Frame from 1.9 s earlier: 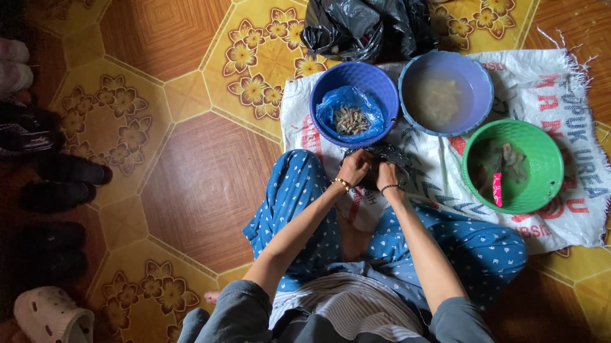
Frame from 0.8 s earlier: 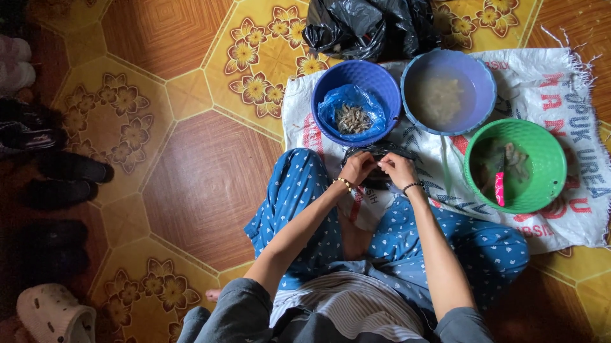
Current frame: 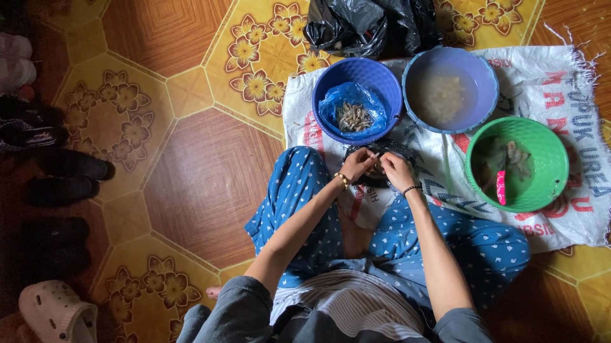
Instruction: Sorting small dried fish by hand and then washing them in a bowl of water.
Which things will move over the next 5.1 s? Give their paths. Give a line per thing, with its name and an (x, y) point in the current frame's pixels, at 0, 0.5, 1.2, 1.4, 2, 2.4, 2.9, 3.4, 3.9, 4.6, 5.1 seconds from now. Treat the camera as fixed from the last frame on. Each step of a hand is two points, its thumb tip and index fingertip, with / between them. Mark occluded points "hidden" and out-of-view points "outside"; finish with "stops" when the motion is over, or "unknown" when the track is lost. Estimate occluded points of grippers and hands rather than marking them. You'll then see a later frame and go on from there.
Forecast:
right hand: (382, 161)/(380, 164) (378, 163)/(378, 165) (379, 165)/(379, 164) (375, 167)/(374, 165) (376, 163)/(375, 163) (380, 162)/(380, 161) (380, 159)/(380, 160) (377, 160)/(377, 161) (377, 161)/(377, 163) (384, 175)/(383, 173) (383, 162)/(381, 160)

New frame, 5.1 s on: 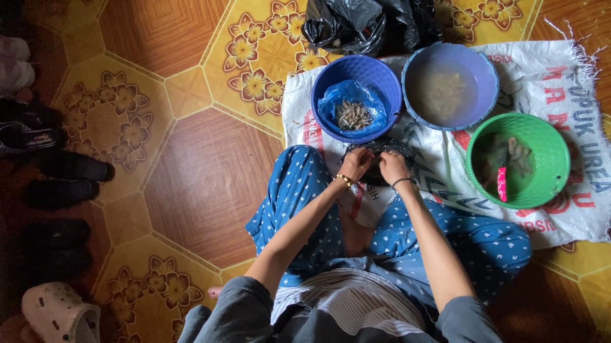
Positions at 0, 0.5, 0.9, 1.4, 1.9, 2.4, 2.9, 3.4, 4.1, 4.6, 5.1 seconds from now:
left hand: (371, 160)/(373, 157) (373, 162)/(374, 158) (377, 166)/(374, 162) (374, 156)/(371, 155) (374, 156)/(370, 155) (375, 156)/(373, 156) (377, 165)/(374, 162) (376, 165)/(374, 162) (373, 158)/(374, 155) (381, 169)/(375, 160) (377, 166)/(373, 161)
right hand: (382, 160)/(380, 159) (380, 169)/(378, 164) (379, 156)/(382, 154) (376, 158)/(379, 156) (376, 158)/(378, 157) (379, 157)/(379, 158) (381, 152)/(379, 157) (380, 159)/(380, 158) (364, 167)/(367, 165) (380, 155)/(382, 152) (379, 162)/(382, 160)

